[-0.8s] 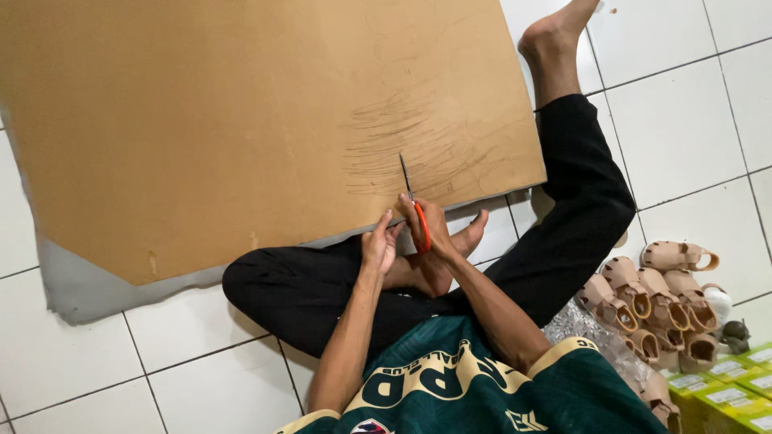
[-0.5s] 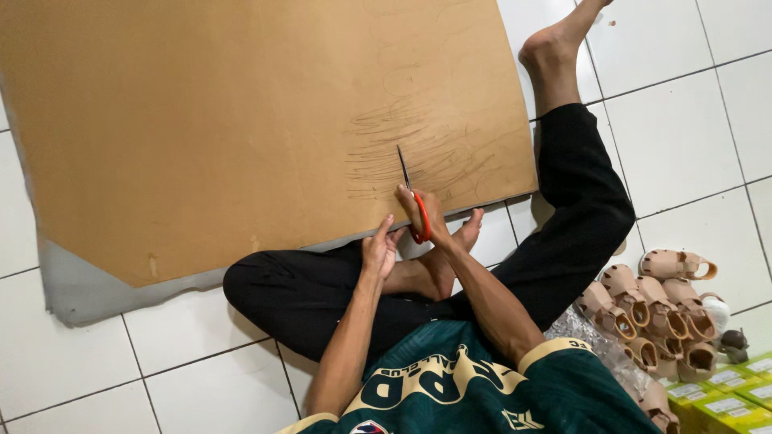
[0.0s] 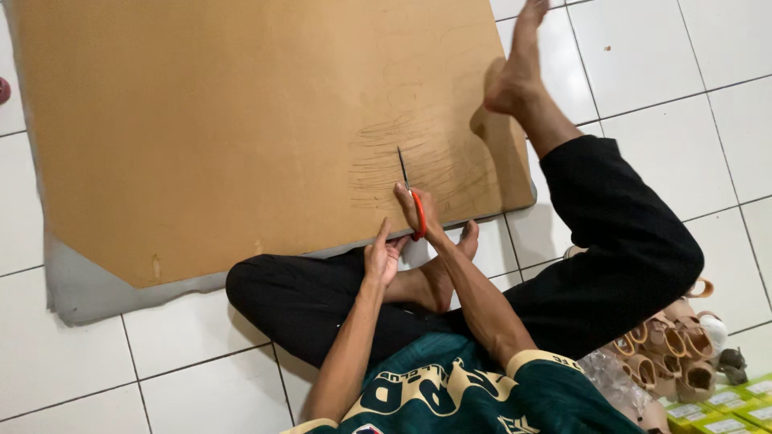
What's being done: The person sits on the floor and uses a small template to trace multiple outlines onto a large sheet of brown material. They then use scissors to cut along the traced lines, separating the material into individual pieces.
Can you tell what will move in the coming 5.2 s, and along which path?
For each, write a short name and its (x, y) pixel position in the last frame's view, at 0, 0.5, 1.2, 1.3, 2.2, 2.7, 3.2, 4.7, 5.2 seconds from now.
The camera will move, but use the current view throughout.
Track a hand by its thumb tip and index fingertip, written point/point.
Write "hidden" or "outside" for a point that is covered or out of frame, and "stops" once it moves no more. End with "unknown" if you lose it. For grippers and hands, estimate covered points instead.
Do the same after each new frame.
orange-handled scissors: (409, 193) (408, 192) (406, 168) (405, 164) (389, 90) (383, 79) (386, 81) (383, 78) (380, 62)
large brown sheet with gray backing: (259, 63) (259, 58) (266, 54) (267, 50) (264, 23) outside outside (255, 13) (258, 6)
left hand: (388, 223)/(388, 214) (389, 231)/(391, 224) (389, 237)/(390, 230) (389, 238)/(391, 230) (389, 243)/(394, 237) (410, 256)/(385, 206) (316, 126)/(320, 84) (366, 129)/(361, 101) (360, 123)/(356, 93)
right hand: (394, 179)/(401, 202) (397, 184)/(401, 206) (393, 157)/(398, 184) (391, 150)/(395, 176) (375, 76)/(378, 104) (367, 59)/(371, 87) (378, 55)/(373, 83) (375, 62)/(374, 85) (369, 43)/(370, 73)

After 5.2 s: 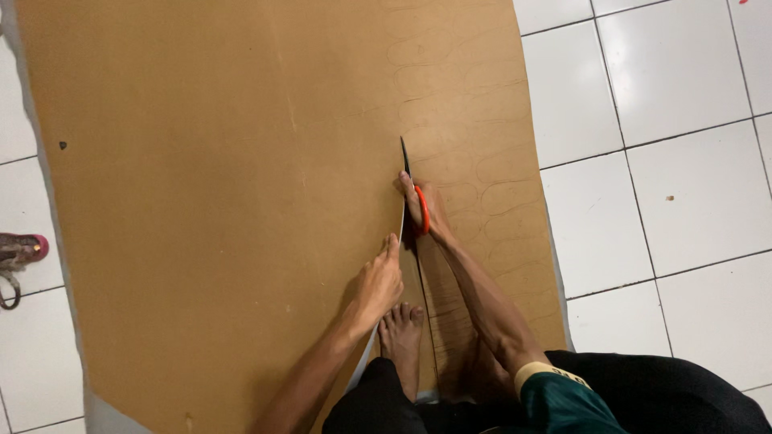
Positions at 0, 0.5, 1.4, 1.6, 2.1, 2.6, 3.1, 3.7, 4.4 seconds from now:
orange-handled scissors: (414, 187) (402, 136) (401, 134) (396, 141) (395, 133) (397, 114) (392, 84) (385, 28) outside
left hand: (392, 268)/(388, 233) (381, 268)/(379, 231) (410, 220)/(388, 177) (374, 243)/(367, 200) (386, 189)/(373, 149) (385, 191)/(375, 154) (379, 187)/(371, 153) (376, 192)/(369, 155) (388, 134)/(377, 92)
right hand: (404, 174)/(403, 191) (389, 119)/(391, 144) (394, 121)/(388, 138) (391, 129)/(383, 149) (386, 121)/(384, 138) (385, 98)/(384, 114) (381, 69)/(382, 91) (370, 7)/(376, 40) outside/(380, 15)

